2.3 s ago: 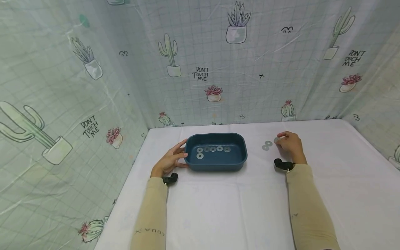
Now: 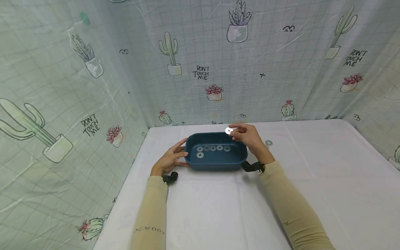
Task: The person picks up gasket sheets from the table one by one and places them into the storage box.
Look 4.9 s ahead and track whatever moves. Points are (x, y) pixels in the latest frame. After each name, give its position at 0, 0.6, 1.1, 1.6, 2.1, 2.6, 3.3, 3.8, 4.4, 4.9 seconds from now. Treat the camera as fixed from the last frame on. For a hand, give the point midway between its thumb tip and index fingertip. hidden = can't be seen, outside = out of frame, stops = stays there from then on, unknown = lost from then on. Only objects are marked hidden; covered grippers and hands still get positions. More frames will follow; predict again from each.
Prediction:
round metal gasket washer: (229, 131) (217, 137) (211, 141) (208, 145) (207, 151) (208, 154) stops
right hand: (229, 130) (217, 136) (211, 140) (207, 144) (207, 150) (209, 153) (208, 151) (218, 135) (260, 131) (270, 141)

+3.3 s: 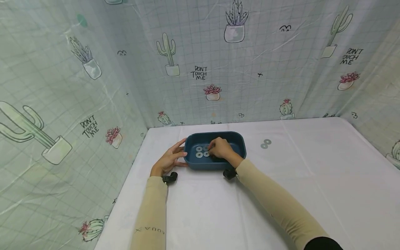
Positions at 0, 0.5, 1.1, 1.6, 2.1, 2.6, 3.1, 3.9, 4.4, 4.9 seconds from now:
round metal gasket washer: (267, 142) (267, 142) (267, 142) (267, 142) (268, 142) (268, 142) (270, 143) (270, 141) (270, 136) (268, 130)
right hand: (207, 151) (217, 134) (258, 130) (268, 140) (267, 143) (268, 144) (270, 144) (270, 140) (270, 136) (269, 129)

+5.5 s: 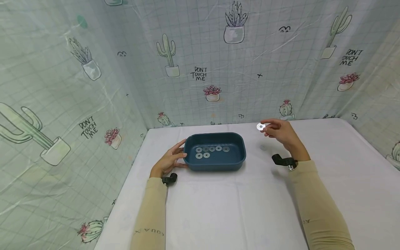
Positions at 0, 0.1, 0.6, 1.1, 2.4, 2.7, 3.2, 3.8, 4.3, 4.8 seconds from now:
round metal gasket washer: (261, 127) (258, 127) (245, 130) (234, 134) (216, 145) (214, 147) (212, 149) (214, 153) stops
right hand: (262, 126) (259, 126) (247, 129) (235, 132) (216, 144) (215, 145) (212, 147) (214, 151) (213, 153) (210, 144)

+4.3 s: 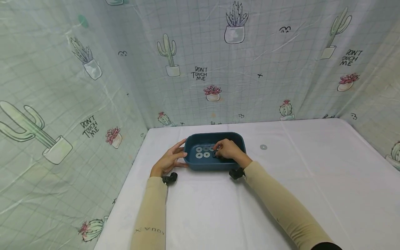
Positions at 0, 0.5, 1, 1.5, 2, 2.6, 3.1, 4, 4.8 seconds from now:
right hand: (214, 153) (211, 143) (219, 133) (251, 129) (263, 141) (263, 147) stops

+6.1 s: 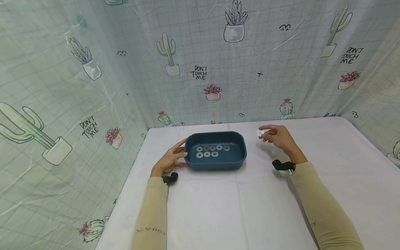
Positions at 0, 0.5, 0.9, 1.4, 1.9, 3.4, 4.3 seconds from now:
round metal gasket washer: (260, 133) (255, 129) (250, 129) (238, 136) (229, 143) (223, 152) (222, 154)
right hand: (260, 132) (255, 128) (250, 129) (239, 135) (230, 141) (222, 149) (222, 147)

